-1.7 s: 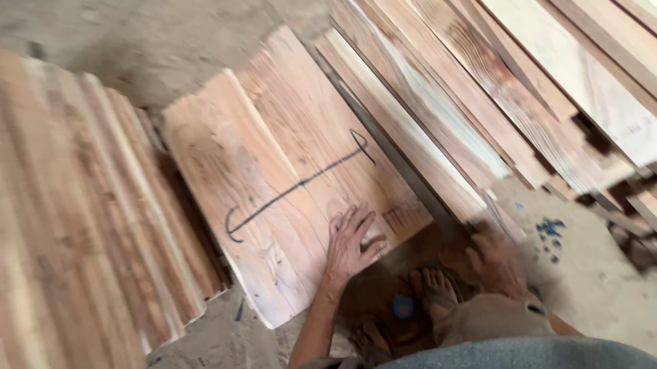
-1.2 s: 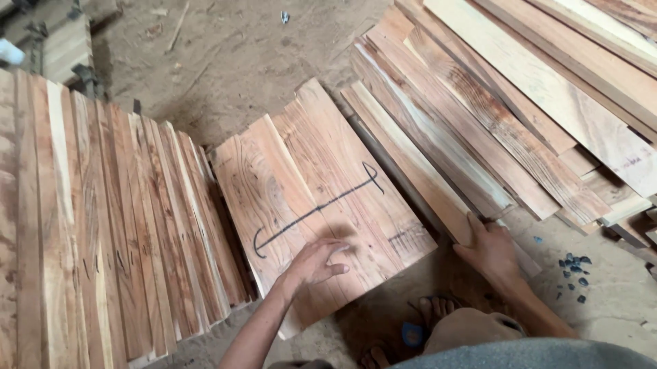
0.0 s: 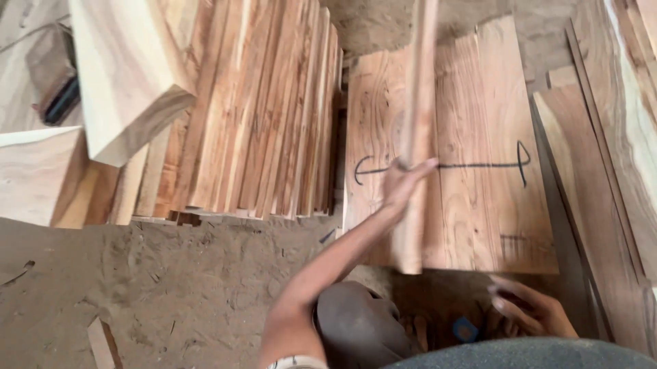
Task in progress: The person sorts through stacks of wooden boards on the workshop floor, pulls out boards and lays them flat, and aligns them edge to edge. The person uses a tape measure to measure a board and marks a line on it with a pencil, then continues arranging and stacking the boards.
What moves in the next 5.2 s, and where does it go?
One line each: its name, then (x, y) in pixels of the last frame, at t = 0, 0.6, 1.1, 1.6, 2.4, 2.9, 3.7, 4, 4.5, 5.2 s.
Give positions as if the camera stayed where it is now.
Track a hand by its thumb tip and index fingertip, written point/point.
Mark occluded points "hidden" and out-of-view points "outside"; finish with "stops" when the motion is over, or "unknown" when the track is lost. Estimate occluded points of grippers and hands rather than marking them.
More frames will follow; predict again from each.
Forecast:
wooden board with cream stripe along one edge: (419, 133) (352, 152) (355, 151) (350, 151) (355, 158) (346, 158) (357, 148) (363, 186) (351, 151) (339, 151)
wooden board with whitish streak: (621, 113) (621, 113) (639, 140) (595, 140) (404, 158) (472, 145) (360, 150) (358, 181) (359, 158) (385, 149)
left hand: (436, 167)/(416, 164) (367, 183)/(342, 182) (370, 184)/(334, 176) (375, 181)/(338, 174) (365, 185)/(347, 164) (466, 192)/(454, 147) (367, 166)/(355, 160) (374, 181)/(345, 162) (381, 186)/(344, 163) (364, 190)/(331, 164)
right hand: (499, 303)/(495, 283) (519, 304)/(521, 288) (623, 245)/outside (595, 229)/(643, 201) (467, 217)/(471, 200) (551, 210)/(572, 181) (407, 257)/(418, 220) (400, 260)/(411, 218) (388, 253)/(399, 216) (589, 323)/outside

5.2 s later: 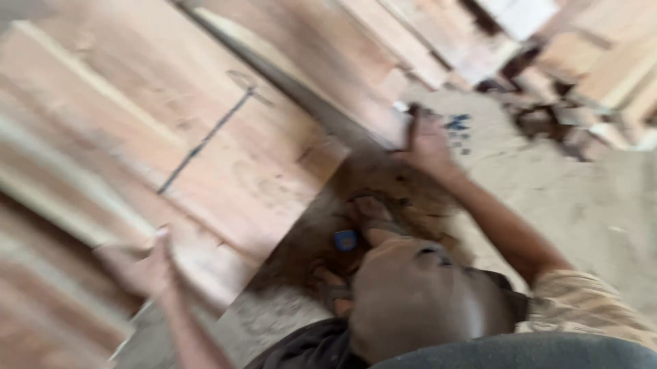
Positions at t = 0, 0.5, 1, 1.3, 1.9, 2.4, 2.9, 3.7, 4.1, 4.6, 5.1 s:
wooden board with cream stripe along one edge: (82, 234) (73, 238) (69, 241) (65, 220) (129, 286) stops
wooden board with whitish streak: (108, 205) (107, 215) (95, 218) (124, 206) (160, 249) stops
reddish-brown board with dark grain: (313, 74) (339, 88) (254, 100) (123, 138) (109, 216) (182, 240) (170, 237) (144, 224) (179, 243) (174, 242) (173, 246)
left hand: (165, 230)/(99, 246) (177, 198)/(100, 228) (200, 174)/(124, 201) (208, 153)/(135, 176) (142, 234)/(121, 230) (172, 239)/(139, 238) (177, 246)/(150, 247) (191, 228)/(142, 248) (191, 228)/(139, 247) (188, 226)/(126, 245) (197, 237)/(124, 246)
right hand: (392, 153)/(414, 115) (419, 171)/(424, 145) (374, 169)/(366, 140) (272, 190)/(265, 165) (246, 195)/(236, 159) (237, 185)/(218, 149) (230, 201)/(213, 169) (216, 221)/(202, 166) (222, 216)/(205, 174) (220, 210)/(205, 174) (218, 210)/(205, 177)

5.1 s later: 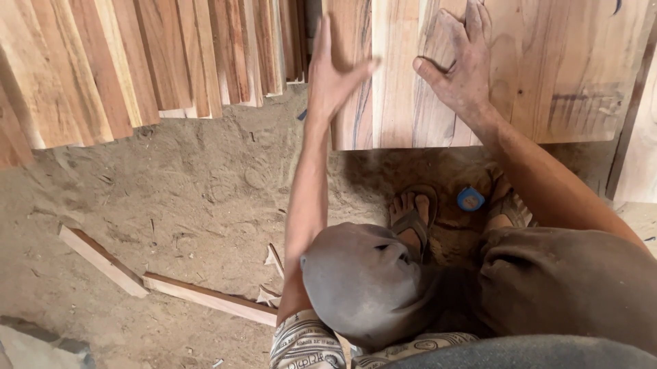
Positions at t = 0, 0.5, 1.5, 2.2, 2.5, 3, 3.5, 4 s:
reddish-brown board with dark grain: (352, 56) (345, 68) (342, 31) outside outside outside outside outside
left hand: (377, 69)/(320, 14) (372, 151)/(337, 104) (357, 109)/(314, 67) (335, 20)/outside (336, 16)/outside (334, 7)/outside (338, 8)/outside (331, 10)/outside
right hand: (414, 63)/(443, 19) (417, 66)/(442, 18) (406, 73)/(439, 17) (399, 34)/outside (434, 26)/outside outside outside outside

